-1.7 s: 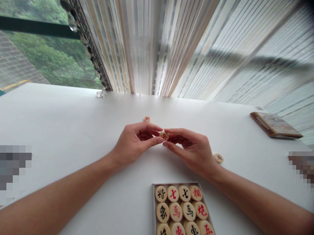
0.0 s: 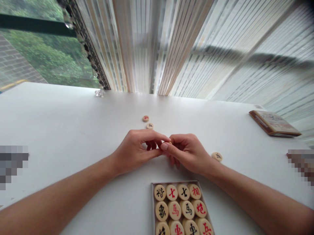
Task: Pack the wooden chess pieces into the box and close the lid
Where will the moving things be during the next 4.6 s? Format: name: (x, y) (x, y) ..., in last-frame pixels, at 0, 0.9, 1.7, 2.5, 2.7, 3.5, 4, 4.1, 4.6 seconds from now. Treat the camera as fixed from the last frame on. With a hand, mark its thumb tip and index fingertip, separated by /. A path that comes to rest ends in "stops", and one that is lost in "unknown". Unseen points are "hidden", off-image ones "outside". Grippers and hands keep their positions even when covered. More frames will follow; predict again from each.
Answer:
round wooden chess piece with red character: (167, 143) (166, 143) (164, 141) (165, 143) (166, 142) (204, 225) outside outside outside
left hand: (167, 150)/(170, 144) (168, 151)/(169, 140) (164, 143)/(163, 140) (156, 137)/(160, 136) (154, 137)/(160, 135) (154, 139)/(161, 137) stops
right hand: (158, 148)/(170, 157) (165, 150)/(170, 156) (163, 141)/(163, 145) (159, 153)/(166, 143) (160, 150)/(167, 142) outside/(203, 228) outside outside outside

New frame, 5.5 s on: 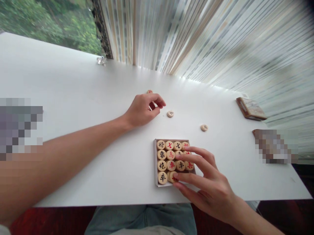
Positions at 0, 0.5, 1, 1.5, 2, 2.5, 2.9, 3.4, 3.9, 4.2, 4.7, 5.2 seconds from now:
round wooden chess piece with black character: (170, 114) (170, 114) (170, 114) (170, 114) (170, 114) (170, 114) (170, 114) (170, 114) (170, 114) (172, 114) (176, 106) (174, 108)
left hand: (157, 108)/(164, 108) (158, 108)/(163, 107) (141, 111)/(138, 112) (53, 125)/(48, 134) (109, 100)/(103, 105) (159, 101)/(159, 102) (151, 94)/(151, 97) (150, 93)/(151, 96) (156, 103)/(156, 104) (157, 108)/(156, 109) (162, 106)/(162, 110) (173, 110)/(171, 112)
right hand: (179, 177)/(175, 178) (180, 178)/(176, 178) (193, 139)/(189, 136) (194, 131)/(191, 131) (217, 110)/(213, 109) (205, 112)/(202, 110) (204, 113)/(201, 111) (186, 112)/(185, 111) (167, 118)/(171, 115) (170, 116)/(172, 115) (174, 111)/(173, 104) (170, 116)/(172, 109)

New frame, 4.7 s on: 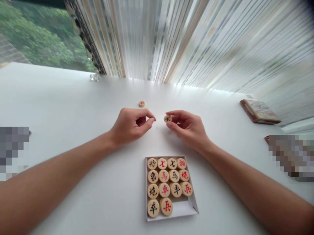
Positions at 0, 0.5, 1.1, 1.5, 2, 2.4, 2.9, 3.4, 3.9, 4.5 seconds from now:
round wooden chess piece with black character: (168, 119) (164, 123) (163, 125) (163, 125) (165, 128) (163, 129) (161, 127) (162, 123) stops
left hand: (152, 120)/(154, 124) (164, 124)/(163, 125) (167, 128)/(164, 129) (164, 126)/(162, 123) (165, 135)/(166, 121) (167, 135)/(166, 125) (163, 128)/(164, 121) (164, 129)/(162, 122) (165, 128)/(163, 120) (164, 126)/(163, 123)
right hand: (166, 124)/(166, 116) (160, 132)/(163, 122) (162, 128)/(162, 125) (162, 127)/(161, 121) (160, 132)/(162, 127) (160, 131)/(159, 130) (161, 130)/(160, 123) stops

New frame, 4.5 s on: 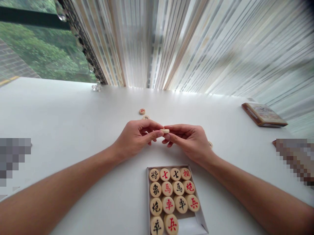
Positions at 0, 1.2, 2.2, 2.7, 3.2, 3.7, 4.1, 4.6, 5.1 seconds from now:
round wooden chess piece with black character: (165, 131) (163, 138) (165, 139) (166, 139) (164, 134) (163, 133) (165, 134) (164, 132) (164, 132)
left hand: (166, 134)/(164, 131) (167, 144)/(169, 138) (168, 144)/(169, 138) (166, 143)/(169, 138) (167, 139)/(168, 131) (163, 135)/(163, 134) (160, 137)/(163, 128) (165, 136)/(162, 129) (167, 138)/(162, 133)
right hand: (164, 136)/(163, 129) (158, 142)/(167, 145) (160, 141)/(168, 145) (160, 143)/(168, 146) (161, 145)/(165, 138) (161, 145)/(162, 133) (160, 147)/(164, 133) (163, 138)/(165, 131) (167, 136)/(164, 133)

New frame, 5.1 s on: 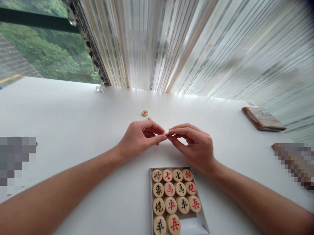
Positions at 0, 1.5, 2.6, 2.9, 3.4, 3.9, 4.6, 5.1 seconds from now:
round wooden chess piece with black character: (166, 133) (196, 215) (188, 219) stops
round wooden chess piece with black character: (210, 147) (210, 147) (210, 147) (210, 147) (210, 147) (208, 145) (174, 130) (164, 128)
left hand: (170, 139)/(165, 135) (163, 133)/(163, 129) (162, 133)/(163, 130) (161, 132)/(163, 130) (162, 131)/(163, 129) (164, 147)/(165, 150) (164, 143)/(165, 146) (165, 131)/(162, 132)
right hand: (170, 137)/(167, 135) (200, 230)/(192, 218) outside/(187, 227) outside/(188, 227) outside/(191, 220) (208, 147)/(210, 146) (171, 133)/(172, 131) (162, 132)/(160, 122)

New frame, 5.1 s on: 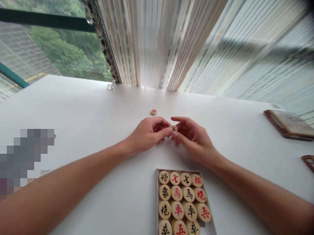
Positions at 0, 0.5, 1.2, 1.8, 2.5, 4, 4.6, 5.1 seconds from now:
left hand: (175, 131)/(172, 133) (176, 129)/(172, 131) (175, 131)/(175, 131) (175, 129)/(176, 130) (177, 137)/(178, 129) (176, 135)/(176, 129) (178, 134)/(171, 125) (178, 132)/(175, 129)
right hand: (172, 133)/(170, 122) (172, 132)/(174, 132) (172, 132)/(173, 127) (174, 130)/(173, 125) (171, 139)/(172, 132) (171, 133)/(169, 133) (171, 136)/(171, 125) (173, 131)/(169, 130)

